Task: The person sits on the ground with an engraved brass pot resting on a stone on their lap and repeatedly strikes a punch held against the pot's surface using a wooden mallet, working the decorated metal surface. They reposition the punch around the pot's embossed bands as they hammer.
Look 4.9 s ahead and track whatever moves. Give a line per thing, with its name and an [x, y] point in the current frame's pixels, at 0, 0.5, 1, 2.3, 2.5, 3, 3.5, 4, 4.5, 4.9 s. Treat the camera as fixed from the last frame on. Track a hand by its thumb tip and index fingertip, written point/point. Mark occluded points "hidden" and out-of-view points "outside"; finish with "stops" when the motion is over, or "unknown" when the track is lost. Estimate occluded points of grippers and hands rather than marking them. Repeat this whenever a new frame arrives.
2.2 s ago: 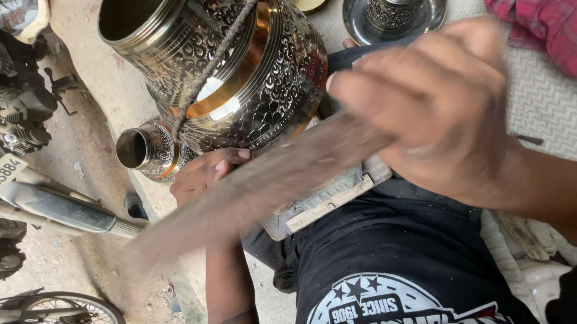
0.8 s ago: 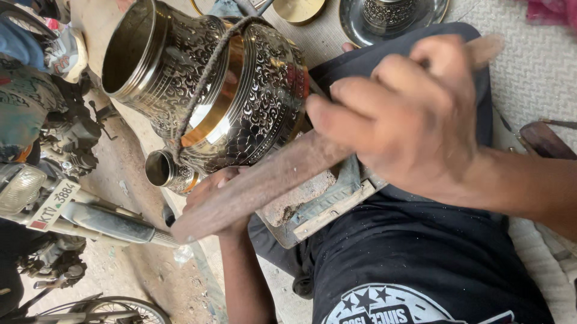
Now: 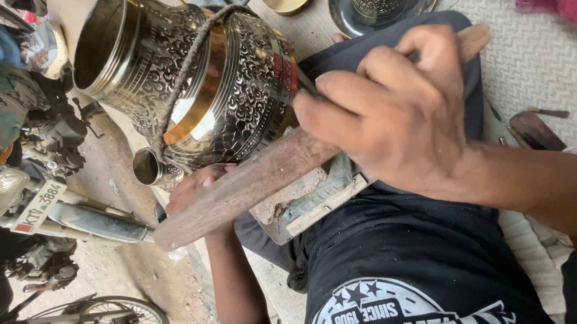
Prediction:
flat wooden mallet stick: [302, 151] [290, 132] [293, 146] [280, 178] [284, 168] [310, 135] [294, 160] [315, 141] [313, 112] [284, 126]
small metal punch: hidden [214, 193] hidden hidden hidden hidden hidden hidden [224, 182] hidden
large engraved brass pot: [194, 79] [194, 79] [194, 79] [194, 79] [194, 79] [194, 79] [194, 79] [194, 79] [199, 67] [198, 67]
left hand: [201, 189]/[217, 185] [228, 183]/[221, 174] [223, 183]/[222, 171] [206, 174]/[209, 162] [198, 174]/[199, 162] [224, 178]/[210, 166] [198, 203]/[207, 178] [206, 171]/[207, 154] [217, 160]/[217, 152] [235, 169]/[232, 169]
right hand: [327, 113]/[302, 101] [331, 95]/[295, 85] [328, 95]/[281, 87] [320, 114]/[316, 103] [320, 111]/[309, 102] [341, 82]/[317, 74] [342, 108]/[325, 94] [334, 100]/[323, 92] [346, 74]/[327, 72] [347, 73]/[335, 68]

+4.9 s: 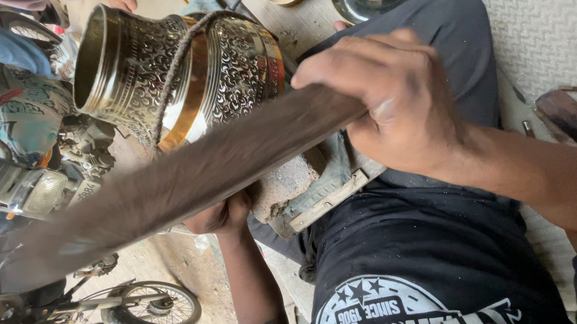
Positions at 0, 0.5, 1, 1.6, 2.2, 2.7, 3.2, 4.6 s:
flat wooden mallet stick: [261, 140] [312, 141] [294, 160] [249, 134] [294, 141] [287, 143] [303, 123] [297, 131]
left hand: [232, 175]/[228, 175] [219, 183]/[206, 172] [222, 170]/[210, 165] [231, 175]/[232, 174] [244, 178]/[219, 173] [242, 175]/[222, 171] [221, 164]/[220, 161] [242, 171]/[228, 172]
right hand: [322, 83]/[305, 80] [340, 94]/[321, 92] [336, 99]/[322, 90] [328, 69]/[313, 51] [345, 92]/[329, 83] [361, 97]/[335, 88] [352, 92]/[329, 79] [355, 100]/[339, 75]

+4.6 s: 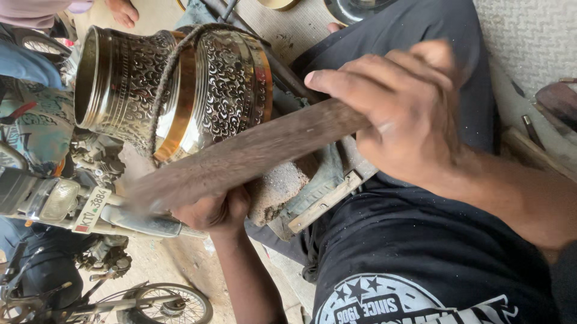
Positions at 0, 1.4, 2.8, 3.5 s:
flat wooden mallet stick: [284, 140] [277, 110] [285, 121] [307, 45]
small metal punch: hidden [231, 158] hidden [241, 137]
left hand: [237, 178]/[223, 180] [226, 150]/[222, 141] [227, 161]/[228, 152] [236, 140]/[231, 130]
right hand: [338, 108]/[319, 86] [341, 83]/[321, 66] [346, 86]/[318, 76] [343, 71]/[321, 62]

